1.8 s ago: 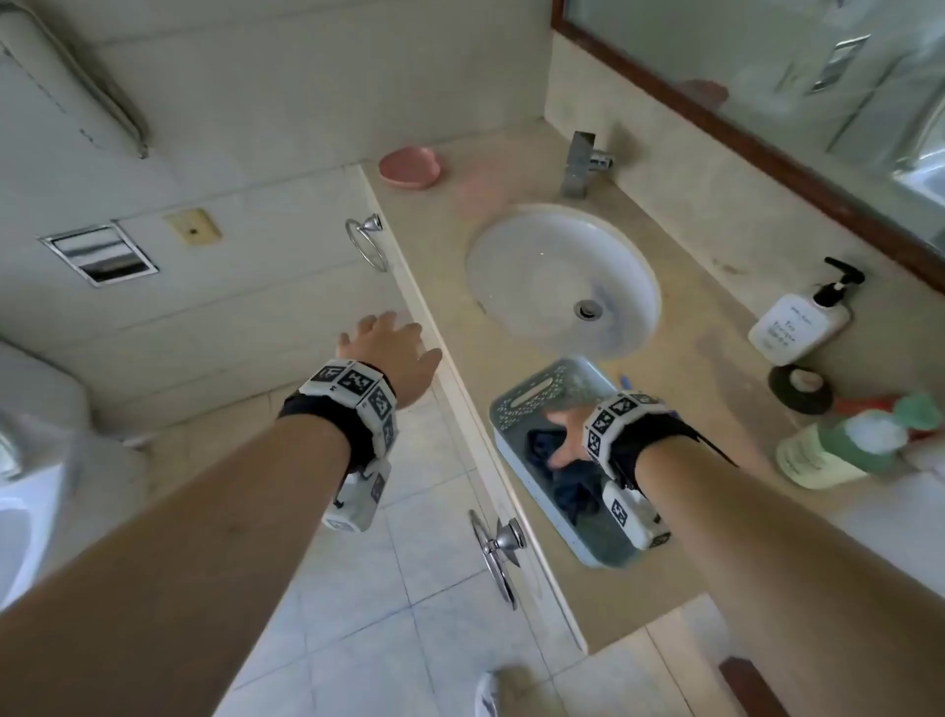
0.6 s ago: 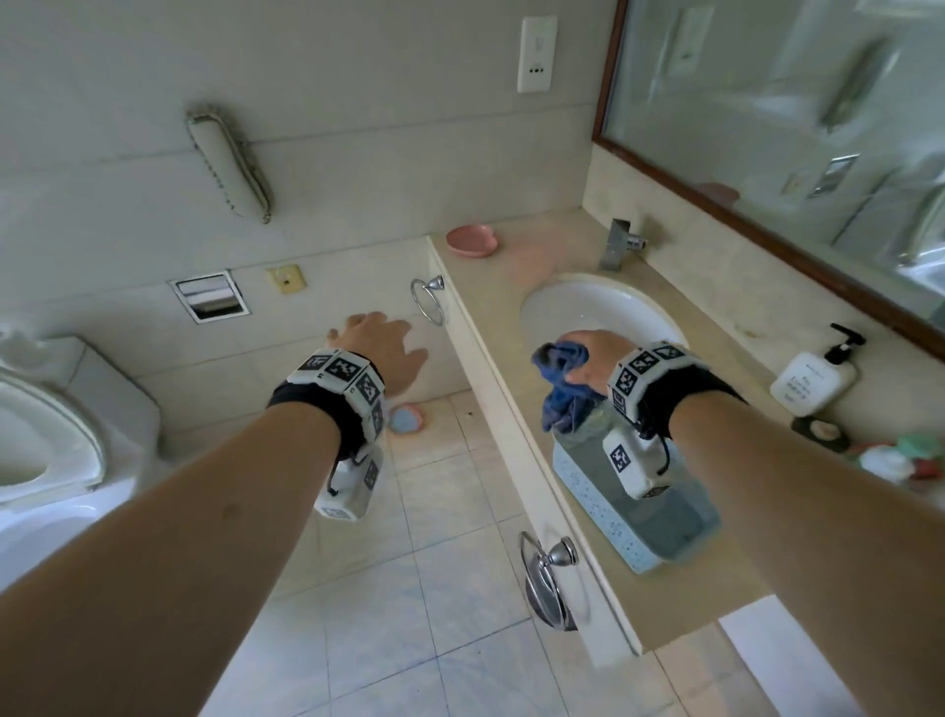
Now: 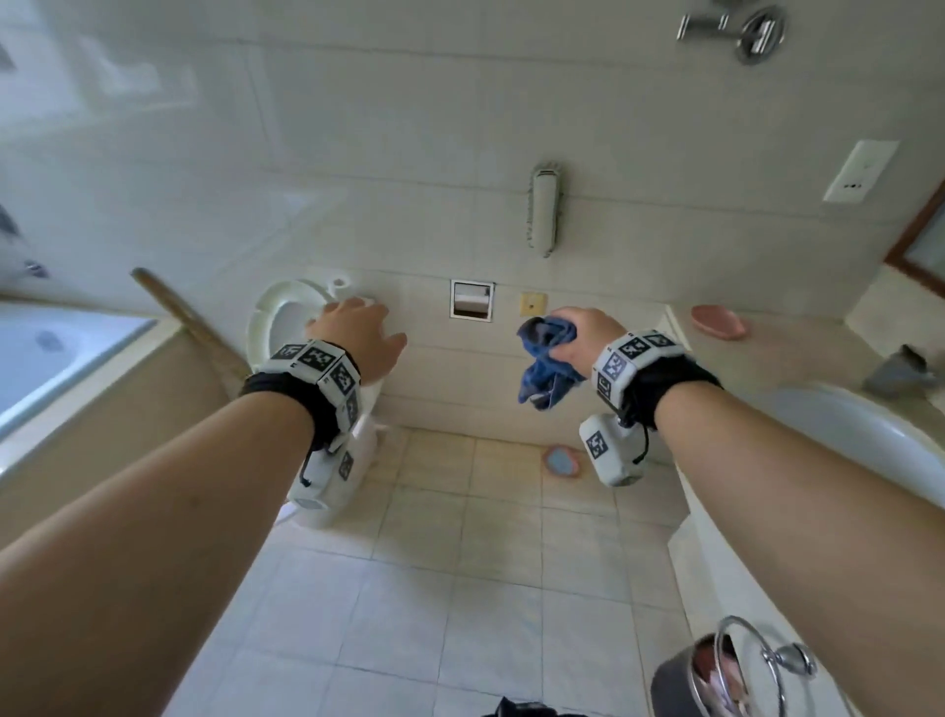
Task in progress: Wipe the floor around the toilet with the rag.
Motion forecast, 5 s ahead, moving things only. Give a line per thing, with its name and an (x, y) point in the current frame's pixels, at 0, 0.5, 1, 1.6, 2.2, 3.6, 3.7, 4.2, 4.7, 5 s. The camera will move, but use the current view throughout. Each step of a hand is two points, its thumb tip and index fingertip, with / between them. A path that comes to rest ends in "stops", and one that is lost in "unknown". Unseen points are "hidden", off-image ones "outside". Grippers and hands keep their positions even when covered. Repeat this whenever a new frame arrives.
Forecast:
blue rag: (545, 361) (472, 337) (448, 342) (440, 374) (453, 429) (417, 495) (408, 497) (382, 502) stops
left hand: (401, 331)/(382, 308) (359, 336)/(342, 322) (358, 347)/(344, 339) (358, 385)/(348, 383) (388, 433)/(377, 433) (372, 515)/(359, 515) (372, 516)/(359, 515) (373, 531)/(358, 520) stops
right hand: (551, 351)/(546, 322) (475, 334)/(472, 312) (452, 341)/(447, 329) (444, 374)/(443, 368) (456, 427)/(454, 422) (422, 491)/(422, 488) (414, 493)/(414, 488) (386, 503)/(385, 489) (385, 519)/(375, 504) (382, 519)/(377, 512)

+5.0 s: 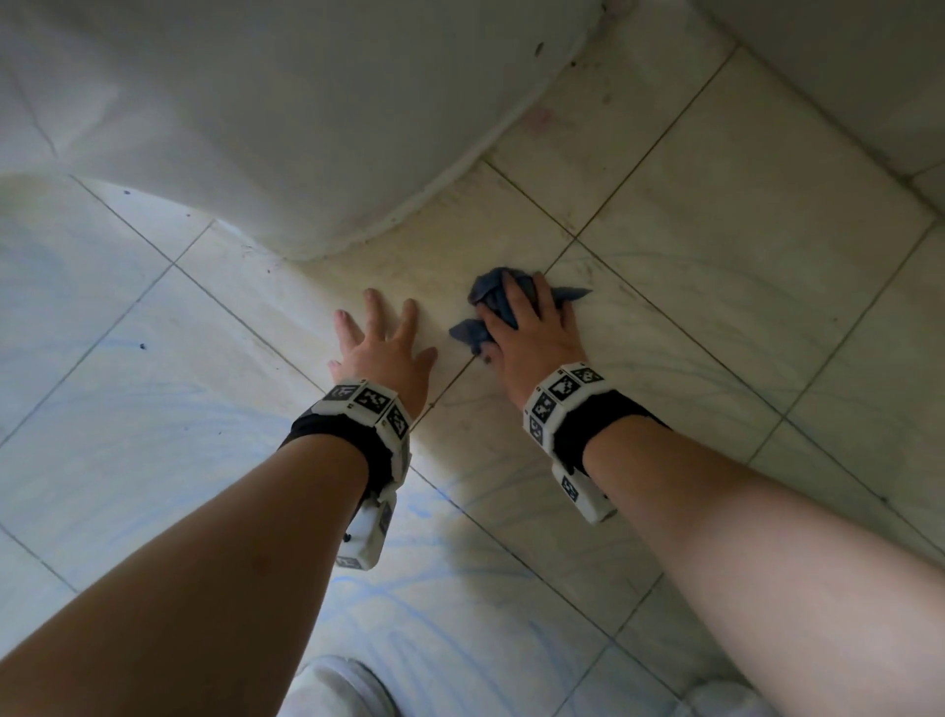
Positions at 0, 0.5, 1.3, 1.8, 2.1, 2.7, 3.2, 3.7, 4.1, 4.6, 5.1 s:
blue rag: (503, 303) (525, 324) (614, 272) (651, 289) (558, 316) (550, 313) (596, 307) (588, 332) (497, 380) (487, 369) (476, 365)
left hand: (427, 351)/(415, 302) (424, 346)/(411, 299) (427, 347)/(412, 298) (445, 352)/(412, 297) (446, 353)/(411, 298) (450, 355)/(412, 297) (441, 352)/(412, 298) (417, 354)/(410, 303) stops
right hand: (484, 338)/(479, 300) (513, 365)/(504, 316) (582, 307)/(595, 253) (623, 320)/(628, 272) (543, 364)/(533, 306) (531, 357)/(523, 298) (557, 348)/(568, 292) (554, 363)/(563, 321) (482, 417)/(472, 374) (462, 404)/(457, 359) (447, 403)/(444, 364)

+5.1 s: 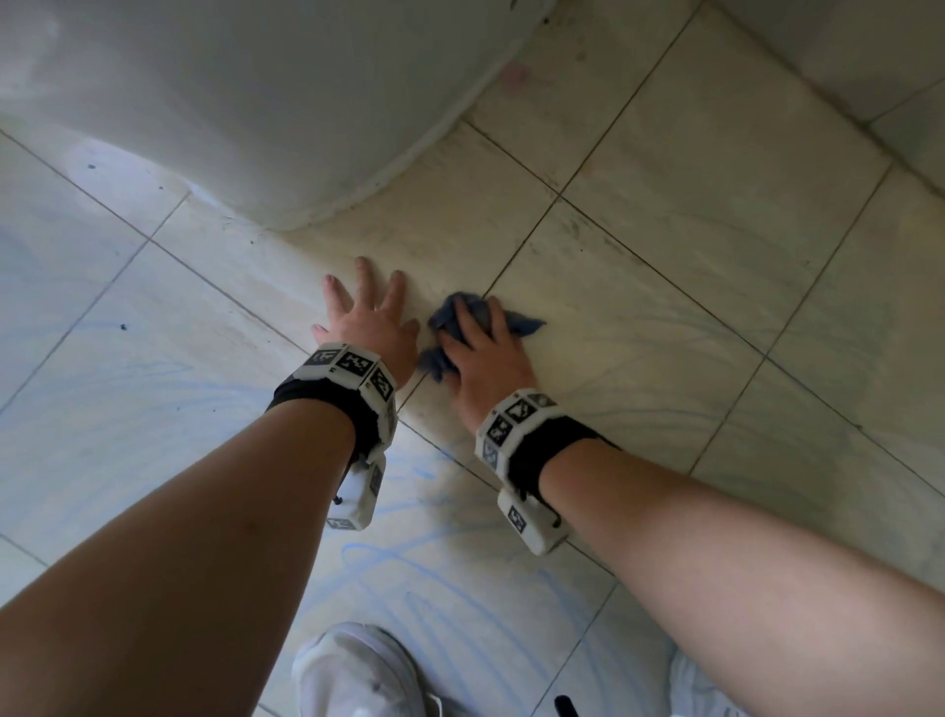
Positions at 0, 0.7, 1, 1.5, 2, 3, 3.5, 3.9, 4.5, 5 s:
blue rag: (470, 327) (486, 350) (512, 288) (639, 282) (699, 310) (659, 267) (702, 262) (736, 243) (705, 315) (721, 316)
left hand: (411, 320)/(398, 270) (413, 317)/(400, 269) (415, 319)/(400, 267) (468, 322)/(424, 263) (531, 325)/(504, 263) (593, 317)/(557, 242) (595, 317)/(558, 241) (595, 318)/(558, 243) (599, 317)/(560, 240) (650, 331)/(636, 249)
right hand: (444, 366)/(438, 328) (463, 393)/(457, 345) (476, 332)/(483, 274) (608, 312)/(621, 263) (664, 341)/(673, 292) (627, 301)/(632, 246) (664, 293)/(674, 243) (703, 266)/(715, 221) (673, 334)/(688, 290) (684, 341)/(699, 291)

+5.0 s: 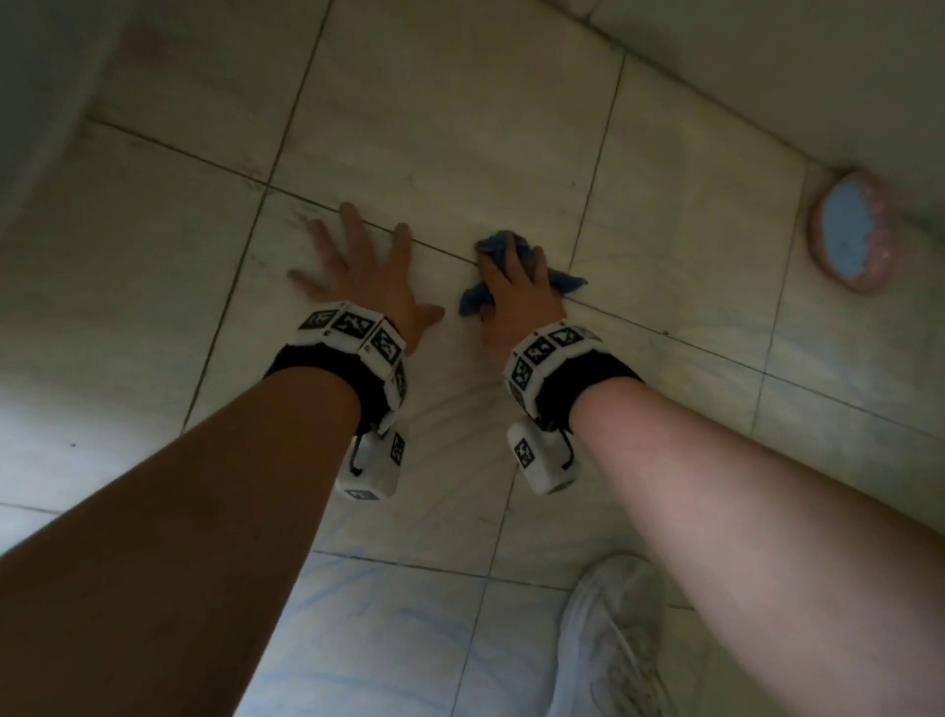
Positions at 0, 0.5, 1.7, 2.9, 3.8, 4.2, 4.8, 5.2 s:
blue rag: (509, 268) (593, 210) (564, 269) (398, 356) (453, 337) (354, 412) (390, 389) (430, 371)
left hand: (441, 308)/(396, 221) (460, 307)/(407, 211) (459, 308)/(408, 210) (287, 368)/(263, 291) (277, 367)/(222, 291) stops
right hand: (482, 306)/(482, 246) (559, 238)/(571, 187) (531, 296)/(543, 247) (363, 394)/(367, 331) (419, 374)/(421, 319) (330, 463)/(314, 403) (373, 433)/(352, 376) (400, 421)/(393, 356)

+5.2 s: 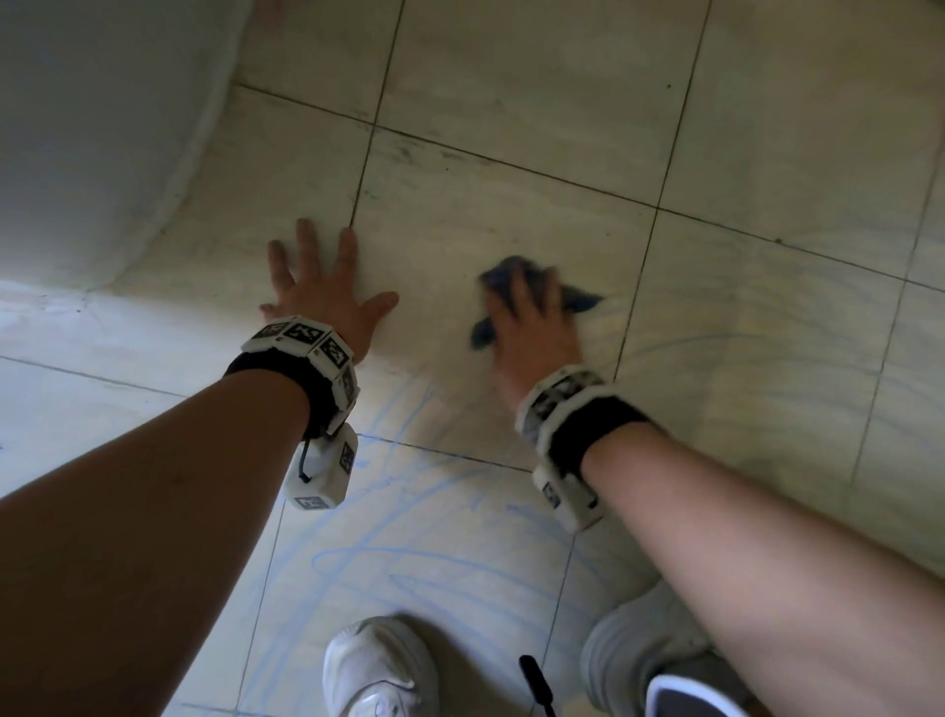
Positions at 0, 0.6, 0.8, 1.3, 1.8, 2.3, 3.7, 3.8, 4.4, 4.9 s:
blue rag: (524, 293) (550, 292) (514, 314) (528, 305) (743, 254) (664, 270) (748, 165) (784, 157) (836, 190) (768, 262)
left hand: (391, 295)/(345, 232) (392, 294)/(345, 231) (393, 291)/(342, 230) (450, 268)/(368, 210) (551, 251)/(493, 183) (613, 245)/(550, 161) (683, 210)/(607, 127) stops
right hand: (499, 340)/(489, 280) (524, 336)/(516, 278) (498, 354)/(481, 299) (505, 348)/(492, 289) (702, 277)/(721, 228) (630, 301)/(635, 246) (716, 199)/(721, 134) (752, 184)/(760, 125) (791, 212)/(814, 157) (738, 292)/(745, 236)

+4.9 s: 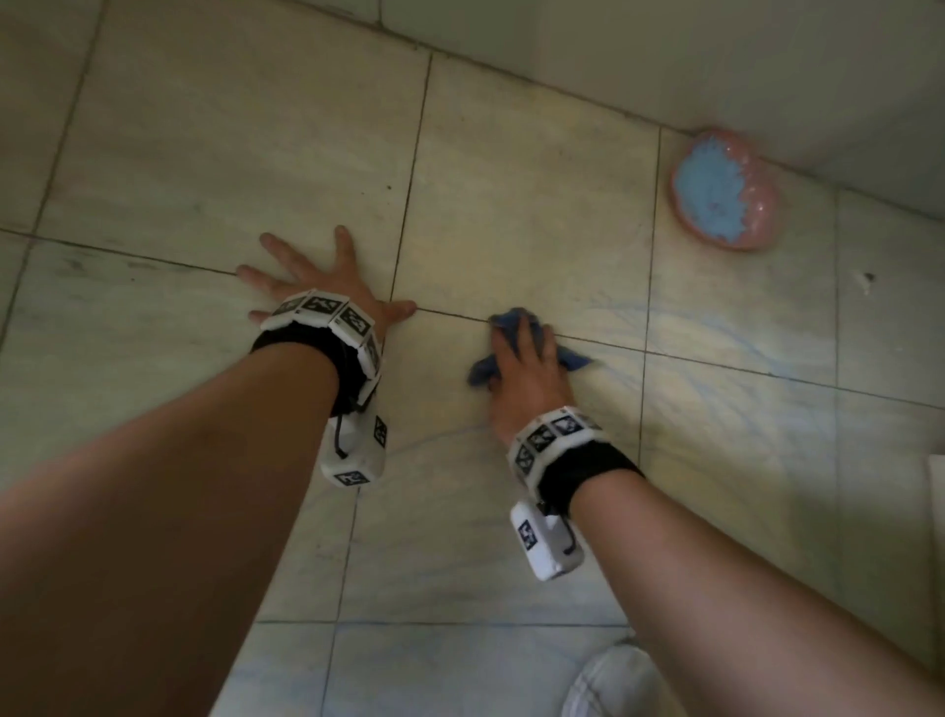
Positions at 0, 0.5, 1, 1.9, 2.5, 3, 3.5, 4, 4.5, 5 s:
blue rag: (521, 344) (490, 334) (547, 427) (612, 383) (579, 363) (600, 300) (612, 297) (638, 319) (507, 332) (547, 438)
left hand: (418, 306)/(341, 227) (371, 340)/(327, 268) (423, 358)/(372, 287) (463, 354)/(399, 287) (488, 352)/(440, 281) (504, 347)/(456, 271) (509, 342)/(459, 268) (509, 345)/(462, 269) (413, 378)/(396, 301) (387, 379)/(362, 309)
right hand: (498, 376)/(499, 320) (455, 368)/(465, 307) (512, 443)/(531, 393) (573, 399)/(595, 353) (541, 383)/(552, 334) (568, 321)/(573, 277) (577, 316)/(589, 272) (599, 331)/(619, 294) (475, 363)/(479, 307) (513, 459)/(520, 407)

